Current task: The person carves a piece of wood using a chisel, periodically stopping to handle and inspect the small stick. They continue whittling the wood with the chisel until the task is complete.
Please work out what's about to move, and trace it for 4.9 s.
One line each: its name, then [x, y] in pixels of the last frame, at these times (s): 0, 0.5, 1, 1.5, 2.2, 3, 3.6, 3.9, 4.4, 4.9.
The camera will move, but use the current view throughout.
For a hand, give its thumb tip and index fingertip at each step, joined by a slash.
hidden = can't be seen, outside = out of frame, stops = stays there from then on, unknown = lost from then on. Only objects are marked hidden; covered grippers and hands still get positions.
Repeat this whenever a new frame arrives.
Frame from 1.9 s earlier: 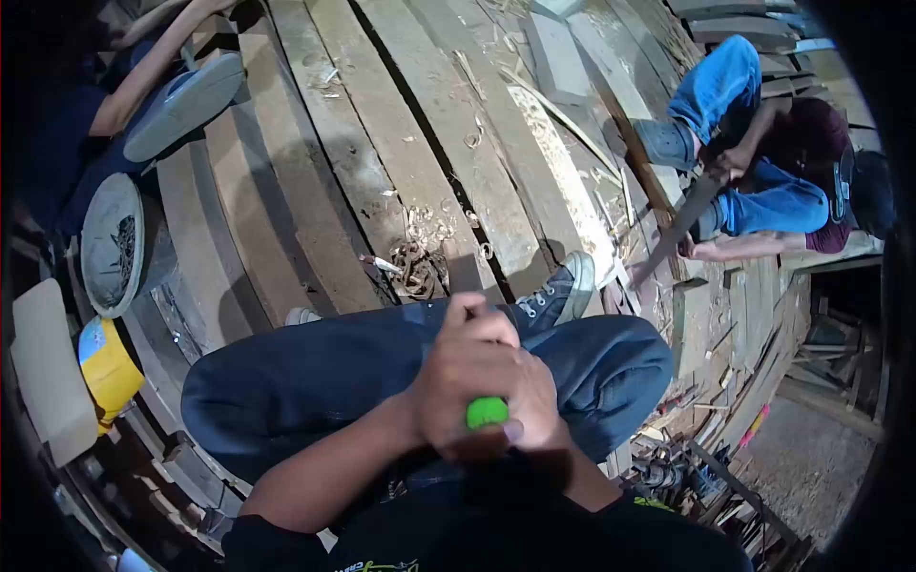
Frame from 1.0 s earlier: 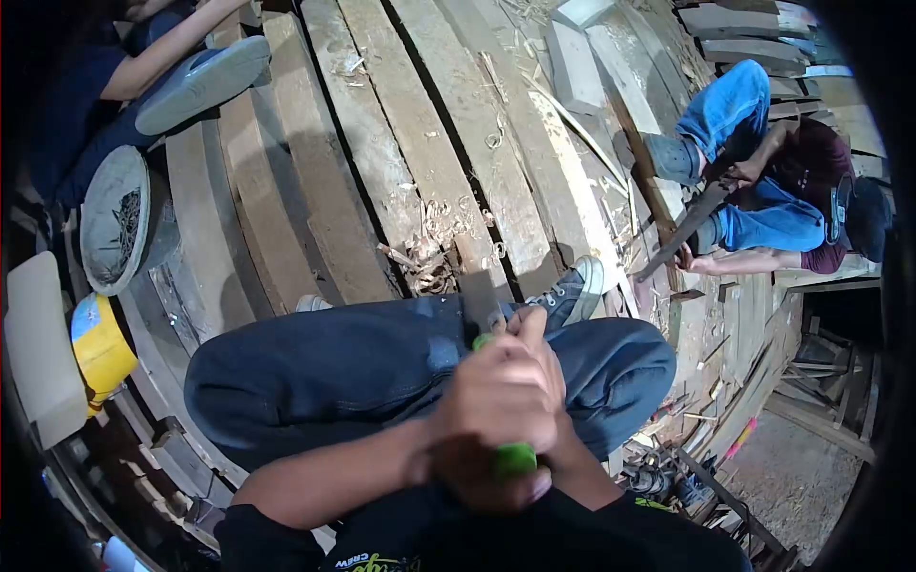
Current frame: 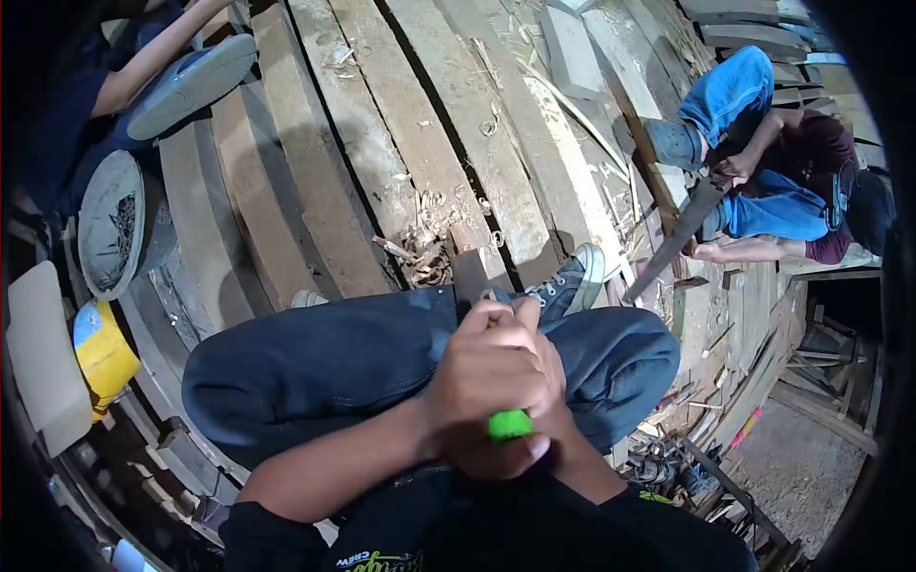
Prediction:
green-handled chisel: [491, 357] [491, 352] [493, 347] [499, 332] [504, 330] [504, 332] [500, 345] [492, 340] [462, 341] [460, 293]
small wooden stick: [464, 242] [463, 239] [464, 238] hidden hidden [474, 231] [469, 237] [468, 231] [485, 282] [487, 185]
left hand: [550, 453]/[527, 422] [540, 429]/[519, 403] [538, 396]/[519, 376] [537, 393]/[521, 370] [549, 391]/[525, 368] [547, 404]/[526, 378] [548, 421]/[521, 395] [529, 387]/[508, 366] [492, 363]/[484, 335] [515, 284]/[502, 273]
right hand: [468, 340]/[509, 326] [473, 345]/[500, 323] [474, 361]/[490, 315] [470, 365]/[486, 316] [469, 379]/[481, 318] [479, 365]/[492, 325] [473, 369]/[480, 319] [478, 364]/[485, 311] [488, 336]/[509, 315] [544, 319]/[512, 288]

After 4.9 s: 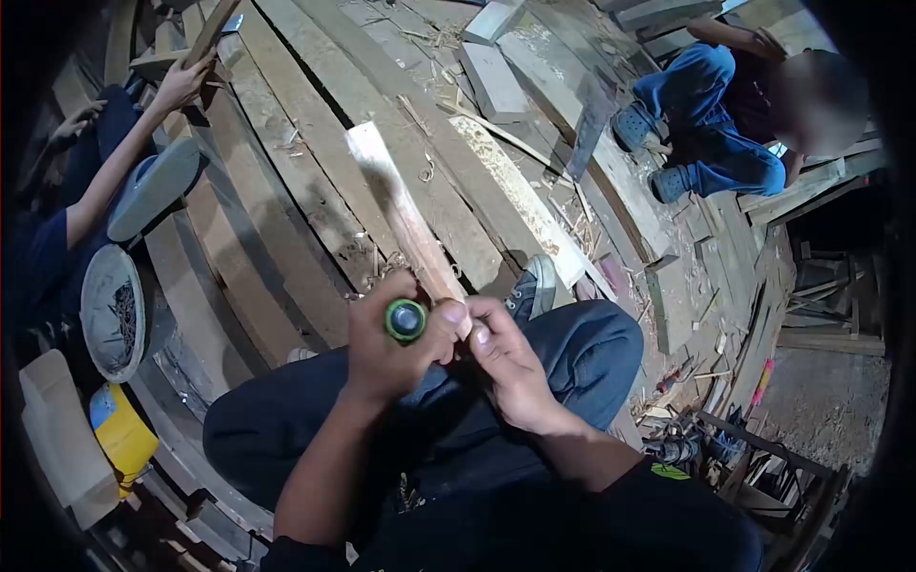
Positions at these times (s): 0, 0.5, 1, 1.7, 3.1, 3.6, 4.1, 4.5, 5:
green-handled chisel: [405, 319] [417, 332] [411, 361] [456, 405] [440, 405] [441, 390] [442, 394] [449, 408] [431, 376]
small wooden stick: [408, 229] [500, 271] [453, 310] [440, 311] [446, 310] [432, 315] [428, 317] [429, 321] [441, 333]
left hand: [447, 302]/[436, 295] [462, 322]/[437, 311] [508, 437]/[459, 417] [520, 534]/[500, 509] [500, 541]/[481, 500] [511, 517]/[494, 488] [523, 521]/[503, 493] [520, 498]/[503, 468] [515, 465]/[494, 437]
right hand: [479, 325]/[450, 307] [521, 269]/[532, 201] [470, 338]/[487, 321] [468, 374]/[487, 302] [464, 361]/[464, 318] [461, 369]/[463, 324] [456, 381]/[458, 342] stops

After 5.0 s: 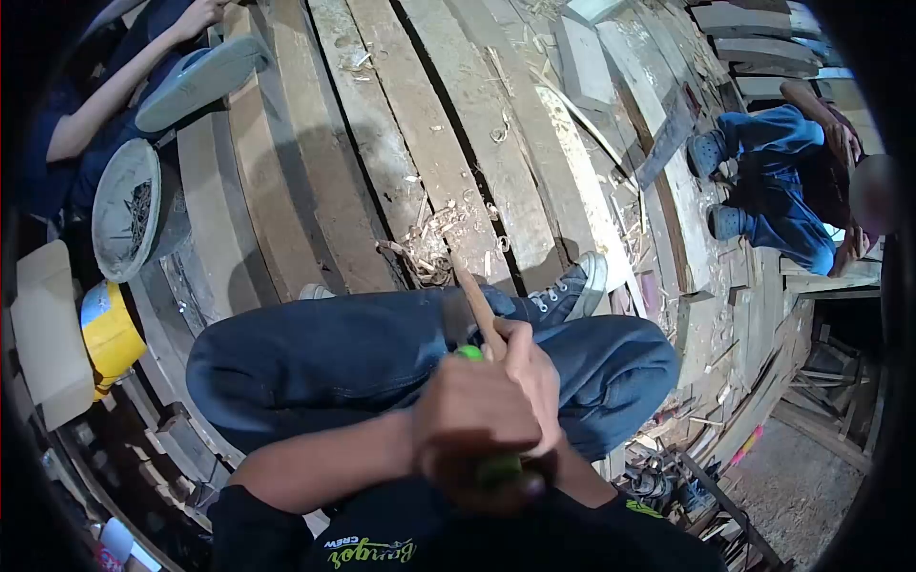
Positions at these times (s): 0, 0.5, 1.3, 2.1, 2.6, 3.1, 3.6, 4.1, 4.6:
green-handled chisel: [471, 362] [469, 359] [472, 355] [480, 351] [475, 360] [471, 357] [469, 352] [483, 340] [474, 338]
small wooden stick: [479, 309] [466, 293] [462, 278] [459, 271] [455, 280] [453, 274] [473, 280] [478, 273] [485, 295]
left hand: [537, 483]/[523, 448] [530, 502]/[513, 469] [532, 480]/[515, 447] [539, 472]/[517, 440] [529, 432]/[512, 409] [533, 483]/[514, 450] [524, 489]/[500, 451] [528, 449]/[503, 423] [523, 403]/[506, 385]
right hand: [481, 359]/[500, 327] [483, 360]/[489, 333] [476, 360]/[497, 336] [465, 374]/[493, 342] [463, 378]/[479, 341] [482, 359]/[496, 337] [477, 369]/[496, 339] [471, 380]/[494, 340] [478, 384]/[490, 343]

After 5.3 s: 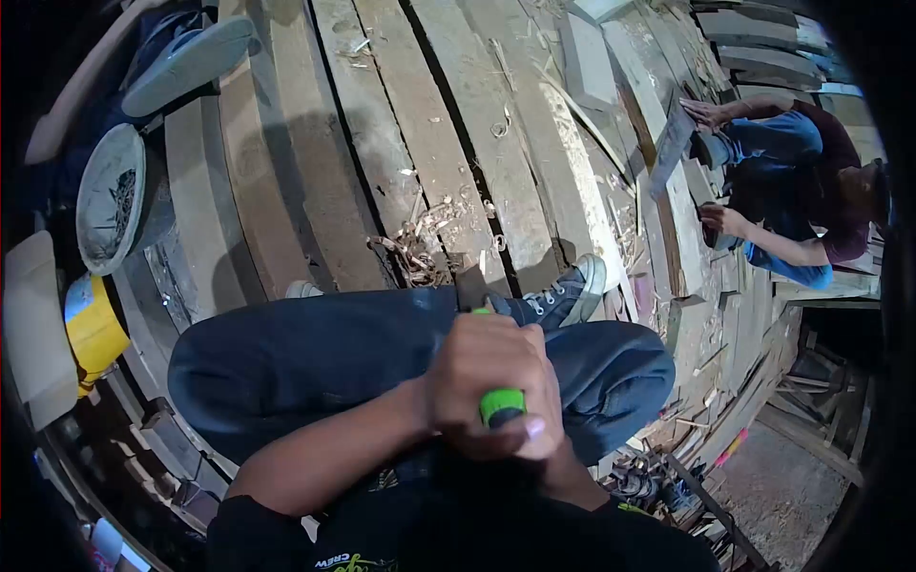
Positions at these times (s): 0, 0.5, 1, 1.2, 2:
small wooden stick: [479, 277] [485, 293] [490, 307] [483, 299] [478, 264]
left hand: [536, 439]/[518, 411] [530, 403]/[514, 385] [531, 429]/[508, 405] [530, 443]/[502, 409] [534, 406]/[518, 385]

